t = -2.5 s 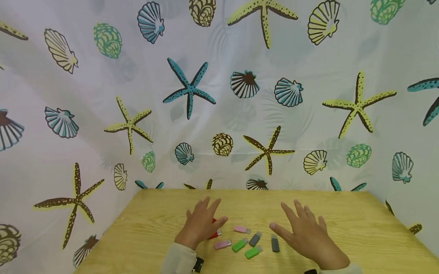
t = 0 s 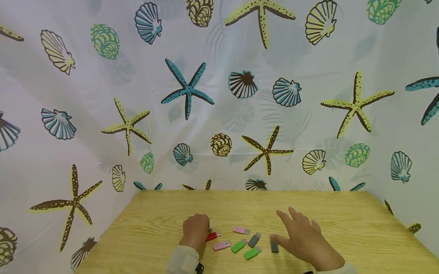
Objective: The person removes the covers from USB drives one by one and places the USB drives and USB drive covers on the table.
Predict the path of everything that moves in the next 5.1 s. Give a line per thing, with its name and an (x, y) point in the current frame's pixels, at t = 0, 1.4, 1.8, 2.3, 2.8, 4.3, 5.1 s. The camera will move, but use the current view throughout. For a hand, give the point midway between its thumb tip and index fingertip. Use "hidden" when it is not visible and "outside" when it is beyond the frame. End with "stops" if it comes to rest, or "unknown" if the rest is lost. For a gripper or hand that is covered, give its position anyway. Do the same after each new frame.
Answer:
red USB drive: hidden (222, 216) (226, 216) (232, 222) (236, 225) (247, 238) (247, 238)
clear USB drive cover: hidden (228, 217) (232, 217) (240, 223) (245, 226) (257, 239) (257, 238)
left hand: (212, 225) (227, 214) (230, 215) (238, 222) (242, 226) (253, 237) (255, 238)
right hand: (270, 220) (270, 217) (268, 217) (264, 218) (258, 223) (253, 236) (255, 237)

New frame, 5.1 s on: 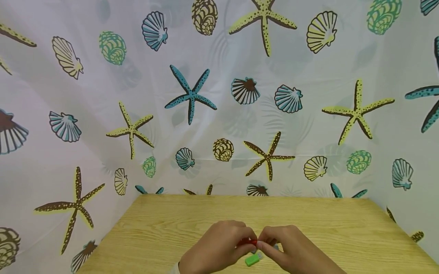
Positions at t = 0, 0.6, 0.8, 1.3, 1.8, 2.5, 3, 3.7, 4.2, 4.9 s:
red USB drive: (249, 242) (250, 245) (249, 247) (251, 248) (253, 249) (253, 251) (254, 254) (255, 256) (255, 257) (250, 247)
left hand: (257, 242) (259, 245) (258, 247) (259, 249) (259, 251) (259, 252) (259, 254) (261, 258) (260, 258) (259, 247)
right hand: (257, 241) (258, 243) (258, 244) (261, 246) (262, 248) (262, 250) (263, 252) (264, 253) (264, 254) (261, 243)

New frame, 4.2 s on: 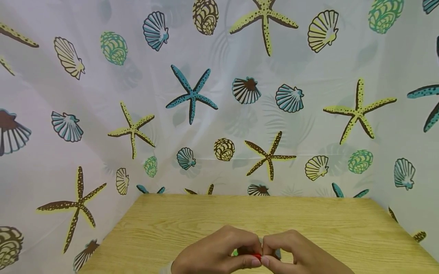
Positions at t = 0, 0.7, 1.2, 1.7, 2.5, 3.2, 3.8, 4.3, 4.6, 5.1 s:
red USB drive: (256, 256) (251, 247) (246, 241) (244, 237) (241, 232) (232, 225) (219, 226) (212, 225) (207, 224) (198, 224)
clear USB drive cover: hidden hidden (260, 243) (261, 240) (267, 230) (276, 223) (289, 219) (299, 219) (305, 217) (310, 218)
left hand: (261, 257) (260, 247) (256, 240) (251, 236) (246, 231) (237, 224) (226, 218) (218, 215) (213, 214) (204, 214)
right hand: (265, 254) (262, 242) (260, 236) (260, 232) (266, 226) (273, 217) (285, 215) (295, 217) (300, 214) (305, 214)

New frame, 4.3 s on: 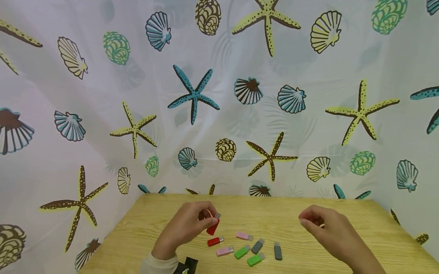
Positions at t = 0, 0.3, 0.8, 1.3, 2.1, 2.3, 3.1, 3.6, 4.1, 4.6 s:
red USB drive: (213, 225) (208, 224) (200, 224) (194, 228) (189, 231) (188, 231) (182, 237) (178, 239) (173, 244) (172, 247)
clear USB drive cover: (301, 220) (307, 218) (312, 219) (318, 222) (324, 225) (325, 226) (328, 233) (329, 235) (331, 241) (332, 248)
left hand: (219, 216) (214, 214) (205, 214) (199, 219) (195, 220) (194, 220) (187, 226) (182, 229) (178, 232) (177, 234)
right hand: (297, 218) (302, 215) (307, 215) (314, 216) (319, 219) (319, 220) (322, 227) (323, 229) (325, 233) (327, 241)

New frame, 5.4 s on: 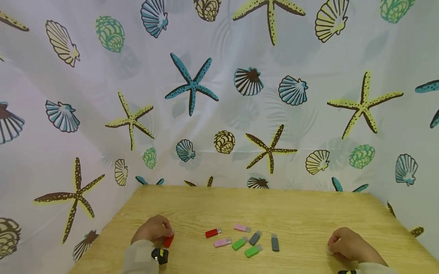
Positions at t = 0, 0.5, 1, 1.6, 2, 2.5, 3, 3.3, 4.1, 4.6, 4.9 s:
left hand: (175, 228) (175, 230) (174, 231) (172, 231) (173, 230) (175, 228) (182, 224) (184, 223) (203, 222) (213, 222) (219, 223)
right hand: (325, 242) (325, 243) (326, 244) (326, 244) (326, 244) (326, 243) (322, 236) (320, 235) (307, 232) (298, 231) (292, 231)

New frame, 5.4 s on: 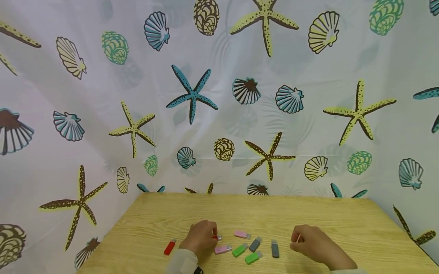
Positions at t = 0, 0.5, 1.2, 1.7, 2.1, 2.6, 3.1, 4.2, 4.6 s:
red USB drive: (215, 237) (215, 239) (218, 231) (229, 236) (236, 239) (243, 244) (248, 250) (249, 253) (250, 253)
left hand: (217, 233) (217, 234) (219, 228) (231, 232) (239, 235) (248, 240) (254, 246) (257, 250) (259, 251)
right hand: (288, 239) (287, 241) (285, 240) (281, 242) (274, 241) (266, 241) (259, 243) (260, 249) (261, 247)

